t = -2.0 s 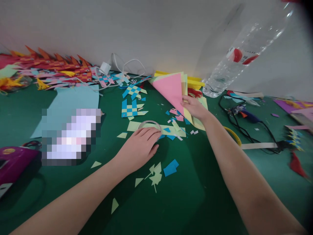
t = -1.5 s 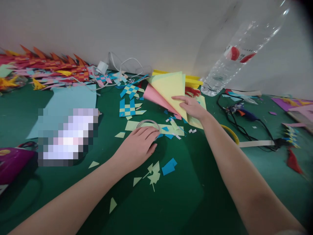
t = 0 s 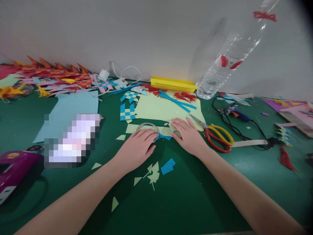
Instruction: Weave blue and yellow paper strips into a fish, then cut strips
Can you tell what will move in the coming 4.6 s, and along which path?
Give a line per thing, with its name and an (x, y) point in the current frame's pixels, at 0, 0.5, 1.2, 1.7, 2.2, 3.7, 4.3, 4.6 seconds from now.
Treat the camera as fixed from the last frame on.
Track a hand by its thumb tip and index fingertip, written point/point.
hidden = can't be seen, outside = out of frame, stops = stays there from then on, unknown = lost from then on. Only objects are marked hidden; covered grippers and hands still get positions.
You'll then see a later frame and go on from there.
left hand: (154, 145)/(159, 136) (154, 144)/(159, 136) (153, 144)/(159, 137) (152, 143)/(157, 138) (152, 142)/(156, 140) (151, 138)/(155, 135) (153, 141)/(155, 143) (153, 141)/(156, 142)
right hand: (172, 133)/(169, 124) (171, 132)/(168, 124) (171, 132)/(168, 125) (170, 133)/(168, 124) (171, 131)/(168, 124) (167, 145)/(163, 143) (167, 141)/(162, 139) (169, 139)/(164, 140)

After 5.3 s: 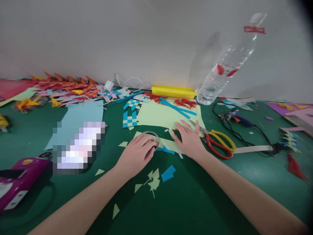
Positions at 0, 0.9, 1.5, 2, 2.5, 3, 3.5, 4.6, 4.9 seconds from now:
thin tape roll: (149, 138) (150, 138) (139, 138) stops
left hand: (153, 148)/(157, 146) (162, 153)/(163, 149) (171, 131)/(170, 132) (167, 127)/(170, 127) (165, 125)/(169, 123) (167, 127)/(170, 128) (168, 128)/(170, 130) stops
right hand: (173, 134)/(174, 131) (180, 130)/(179, 134) (179, 131)/(178, 135) (179, 131)/(175, 130) (185, 128)/(177, 128) (183, 128)/(181, 130) stops

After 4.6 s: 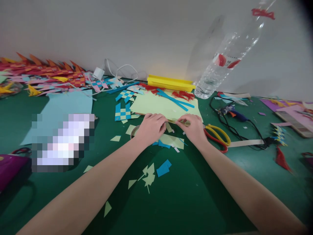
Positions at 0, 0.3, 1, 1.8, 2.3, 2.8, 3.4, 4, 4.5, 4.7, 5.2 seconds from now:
pale yellow paper sheet: hidden hidden (147, 110) (146, 111) (146, 112) (148, 113) (149, 111) (162, 109) (165, 113) (168, 113) (162, 107)
stack of colored paper with pale green top sheet: (165, 106) (166, 106) (165, 103) (165, 103) (165, 105) (165, 104) (165, 104) (165, 100) (163, 99) (164, 98) (172, 102)
left hand: (165, 123)/(168, 124) (165, 123)/(167, 124) (165, 124)/(168, 123) (165, 123)/(170, 118) (165, 124)/(169, 115) (164, 123)/(169, 116) (164, 123)/(168, 118) (164, 123)/(169, 117) (159, 120)/(164, 113) (160, 115)/(165, 108) (141, 105)/(148, 99)
right hand: (176, 120)/(178, 123) (178, 121)/(178, 123) (181, 118)/(181, 121) (180, 119)/(180, 121) (180, 119)/(180, 122) (178, 121)/(178, 122) (179, 122)/(176, 121) (178, 121)/(179, 113) (181, 119)/(184, 109) (181, 119)/(183, 110) (181, 124)/(180, 122)

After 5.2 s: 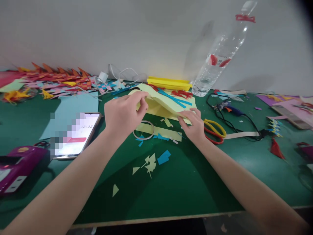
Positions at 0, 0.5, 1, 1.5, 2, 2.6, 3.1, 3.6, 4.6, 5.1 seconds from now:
pale yellow paper sheet: (159, 102) (147, 98) (159, 110) (165, 120) (155, 121) (167, 119) (173, 96) (177, 117) (169, 138) (167, 133)
stack of colored paper with pale green top sheet: (169, 99) (144, 96) stops
left hand: (141, 100)/(147, 95) (147, 119)/(152, 107) (153, 135)/(161, 125) (147, 130)/(151, 131) (148, 130)/(150, 133) (147, 129)/(151, 129) (145, 123)/(148, 117) (166, 149)/(172, 144) (148, 128)/(157, 138) (154, 134)/(155, 140)
right hand: (178, 118)/(177, 116) (187, 111)/(187, 117) (178, 119)/(180, 122) (183, 127)/(182, 130) (182, 139)/(166, 131) (202, 118)/(185, 114) (183, 140)/(170, 120) (188, 129)/(173, 122) (177, 134)/(174, 126) (177, 133)/(174, 126)

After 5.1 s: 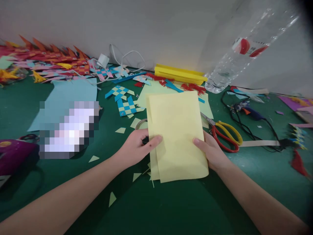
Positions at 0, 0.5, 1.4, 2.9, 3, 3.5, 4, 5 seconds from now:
pale yellow paper sheet: (177, 136) (176, 136) (177, 138) (177, 137) (178, 137) (182, 134) (182, 134) (179, 129)
left hand: (162, 137)/(161, 144) (160, 133)/(158, 144) (162, 135)/(162, 142) (162, 137)/(164, 139) (162, 137)/(164, 140) (168, 162)/(169, 162) (166, 149)/(173, 152) (163, 135)/(158, 144)

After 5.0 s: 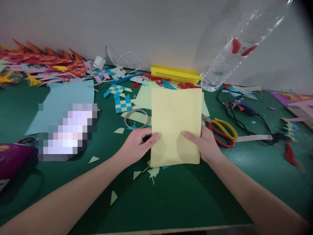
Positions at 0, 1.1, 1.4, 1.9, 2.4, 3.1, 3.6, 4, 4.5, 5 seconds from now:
pale yellow paper sheet: (176, 127) (174, 114) (173, 114) (173, 115) (173, 114) (173, 113) (166, 98) (162, 94) (156, 89) (153, 88)
left hand: (161, 133)/(157, 142) (161, 123)/(158, 131) (160, 123)/(157, 131) (160, 123)/(155, 133) (160, 122)/(155, 133) (159, 122)/(154, 133) (150, 115)/(143, 128) (148, 113)/(143, 126) (145, 111)/(139, 125) (143, 110)/(138, 125)
right hand: (183, 132)/(183, 123) (181, 124)/(181, 114) (181, 124)/(181, 115) (181, 124)/(181, 115) (182, 124)/(181, 115) (181, 124)/(180, 116) (177, 134)/(175, 123) (178, 127)/(181, 137) (181, 124)/(183, 137) (184, 121)/(183, 131)

